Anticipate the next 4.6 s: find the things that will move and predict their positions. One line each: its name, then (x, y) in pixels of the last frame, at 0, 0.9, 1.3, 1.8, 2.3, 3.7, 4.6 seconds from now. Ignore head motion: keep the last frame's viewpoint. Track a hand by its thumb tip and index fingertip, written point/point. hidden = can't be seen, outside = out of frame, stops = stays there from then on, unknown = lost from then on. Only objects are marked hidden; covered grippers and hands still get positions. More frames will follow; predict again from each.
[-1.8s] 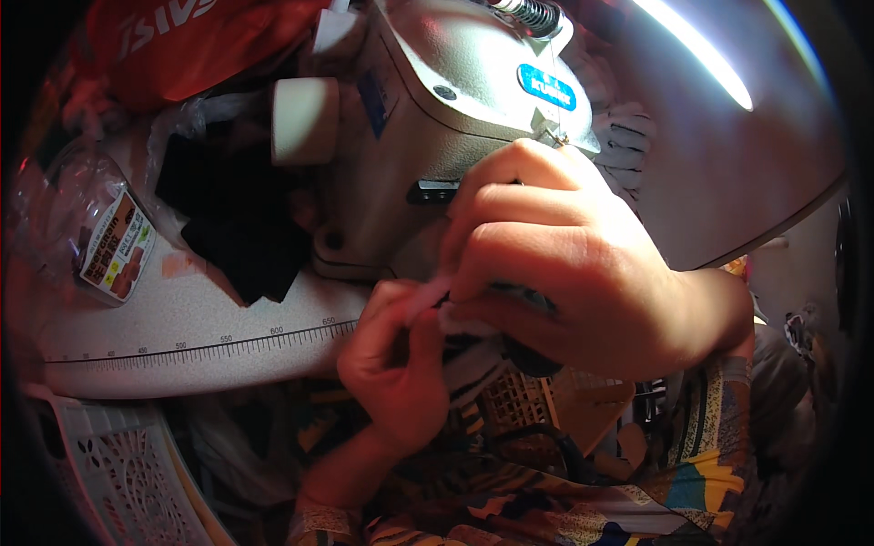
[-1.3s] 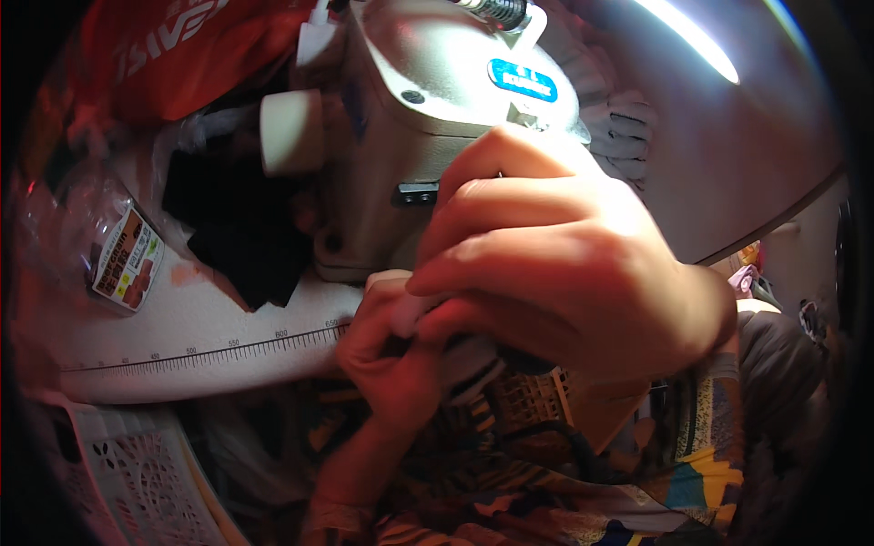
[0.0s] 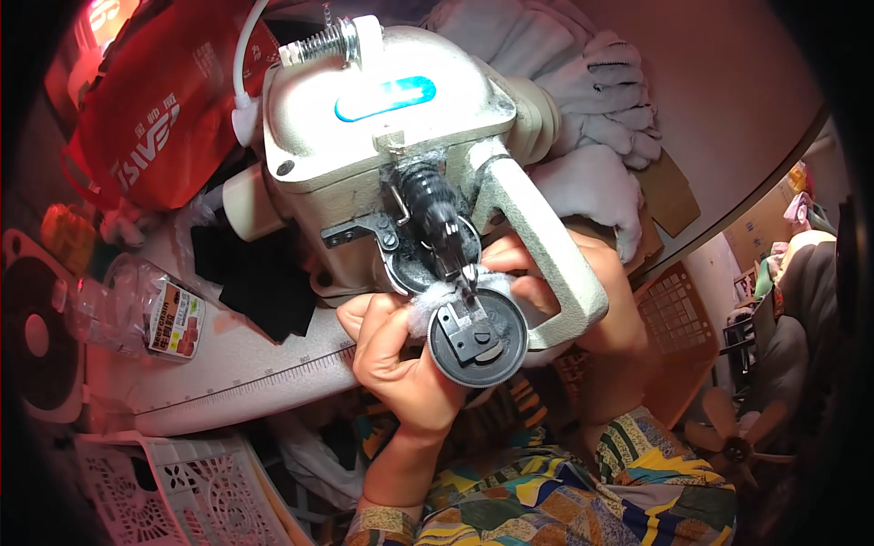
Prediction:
white fleece glove with black lining: (444, 296) (425, 308) (425, 308) (421, 306) (412, 308) (426, 297) (414, 313)
left hand: (456, 315)/(443, 306) (413, 325)/(412, 303) (422, 328)/(421, 298) (411, 329)/(415, 301) (396, 330)/(393, 303) (419, 311)/(415, 309) (392, 355)/(394, 346)
right hand: (512, 282)/(502, 261) (448, 340)/(449, 315) (447, 339)/(449, 319) (440, 360)/(446, 332) (414, 374)/(417, 327) (423, 382)/(418, 350) (400, 380)/(395, 348)

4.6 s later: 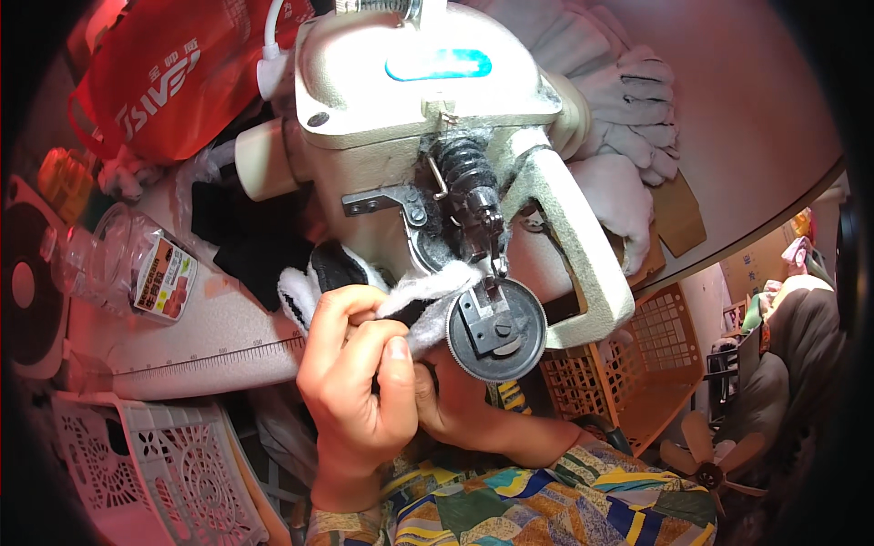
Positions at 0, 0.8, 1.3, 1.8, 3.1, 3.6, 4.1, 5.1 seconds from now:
white fleece glove with black lining: (417, 298) (408, 302) (423, 292) (397, 325) (350, 356) (327, 398) (326, 401) (354, 430)
left hand: (394, 339)/(396, 329) (390, 336)/(382, 326) (415, 323)/(408, 318) (390, 387)/(371, 375) (279, 358)/(292, 329) (274, 389)/(292, 380) (286, 402)/(327, 390) (295, 422)/(306, 406)
right hand: (392, 365)/(391, 332) (385, 375)/(388, 343) (408, 375)/(415, 334) (441, 410)/(424, 389) (383, 418)/(388, 411) (342, 444)/(354, 419) (321, 427)/(347, 416) (339, 385)/(323, 366)

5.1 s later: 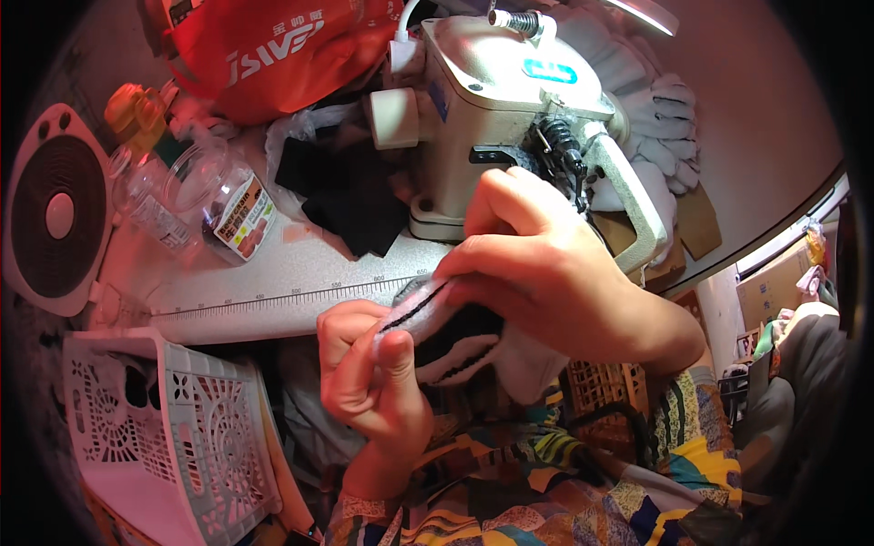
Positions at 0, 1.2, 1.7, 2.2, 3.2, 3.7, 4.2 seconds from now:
white fleece glove with black lining: (464, 334) (511, 327) (514, 322) (540, 301) (506, 262) (562, 237) (496, 247)
left hand: (409, 326)/(408, 323) (453, 295)/(453, 264) (464, 287)/(464, 261) (475, 265)/(474, 250) (509, 240)/(518, 218) (497, 240)/(499, 225) (493, 275)/(470, 226)
right hand: (457, 291)/(454, 266) (505, 291)/(524, 273) (515, 267)/(524, 257) (561, 234)/(562, 206) (483, 335)/(481, 320) (579, 264)/(590, 260) (643, 237)/(649, 186)

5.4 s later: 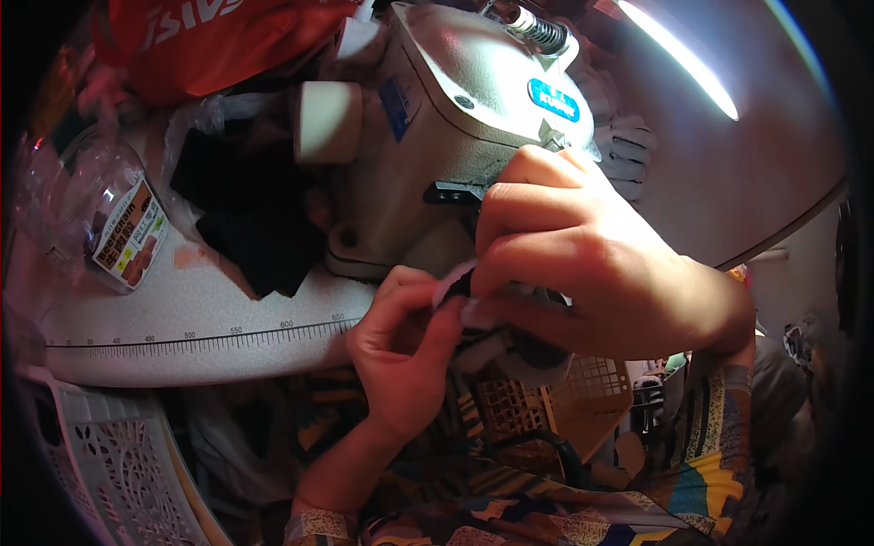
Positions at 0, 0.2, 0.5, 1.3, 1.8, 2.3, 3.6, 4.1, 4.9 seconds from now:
white fleece glove with black lining: (467, 303) (473, 311) (474, 312) (482, 292) (516, 290) (484, 393) (439, 385) (417, 370) (425, 395)
left hand: (458, 307)/(460, 291) (463, 311)/(464, 288) (462, 320)/(463, 292) (471, 298)/(458, 287) (462, 302)/(456, 296) (460, 310)/(466, 295) (441, 312)/(467, 284) (423, 330)/(424, 298) (452, 301)/(453, 288)
right hand: (497, 320)/(505, 294) (491, 306)/(497, 286) (490, 301)/(492, 284) (720, 303)/(687, 247) (619, 267)/(609, 264) (469, 344)/(474, 316) (397, 376)/(403, 323) (403, 368)/(406, 337) (403, 372)/(404, 356)

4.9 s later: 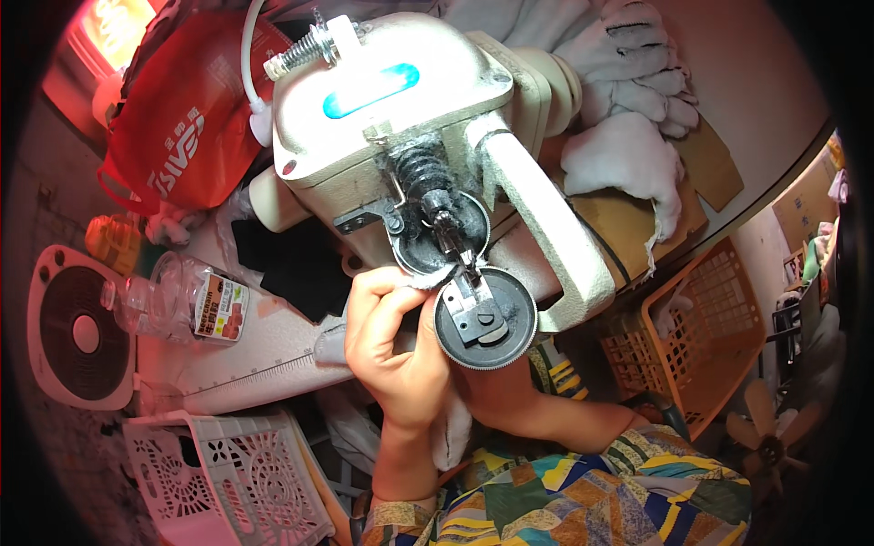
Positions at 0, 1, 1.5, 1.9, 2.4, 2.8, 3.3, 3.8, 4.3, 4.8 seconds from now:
white fleece glove with black lining: (448, 382) (417, 299) (425, 299) (427, 351) (426, 375) (415, 319) (402, 332) (407, 387) (408, 354) (418, 347)
left hand: (440, 296)/(431, 285) (422, 326)/(419, 324) (425, 305)/(415, 298) (412, 293)/(416, 289) (417, 307)/(419, 298) (403, 350)/(400, 332) (398, 357)/(390, 348) (409, 353)/(387, 345) (401, 349)/(378, 361) (406, 344)/(381, 355)
right hand: (449, 360)/(443, 346) (432, 362)/(427, 343) (436, 364)/(431, 352) (433, 373)/(426, 354) (429, 371)/(421, 353) (416, 369)/(408, 345) (440, 417)/(434, 372) (436, 364)/(424, 343) (469, 298)/(466, 279) (482, 290)/(468, 270)

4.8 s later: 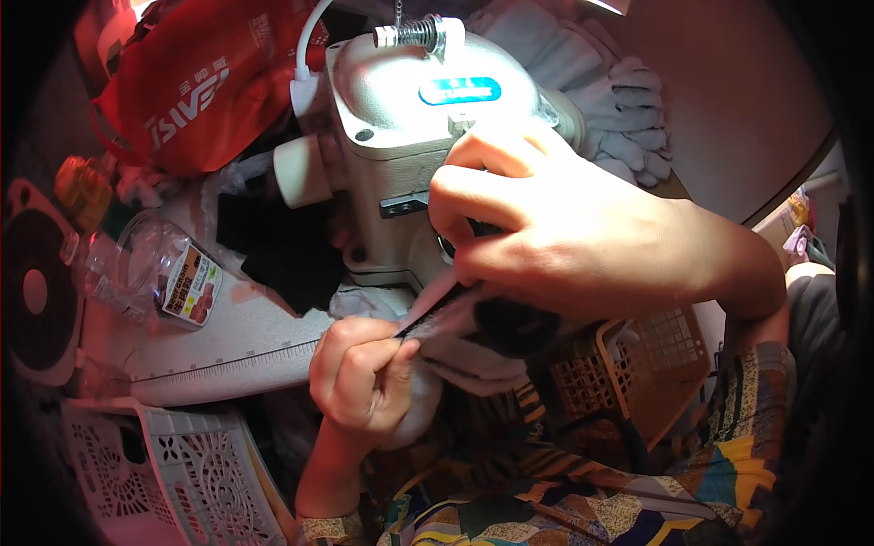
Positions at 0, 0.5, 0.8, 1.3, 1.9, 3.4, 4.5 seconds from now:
white fleece glove with black lining: (440, 339) (440, 337) (439, 334) (437, 324) (442, 315) (427, 372) (417, 398)
left hand: (417, 338)/(394, 347) (415, 337)/(392, 346) (417, 335)/(397, 341) (413, 320)/(406, 327) (445, 331)/(422, 326) (399, 347)/(392, 345) (395, 395)/(385, 396)
right hand: (508, 287)/(504, 266) (516, 269)/(504, 247) (517, 263)/(513, 242) (588, 265)/(604, 234) (619, 259)/(620, 240) (445, 389)/(448, 373) (429, 368)/(404, 346)

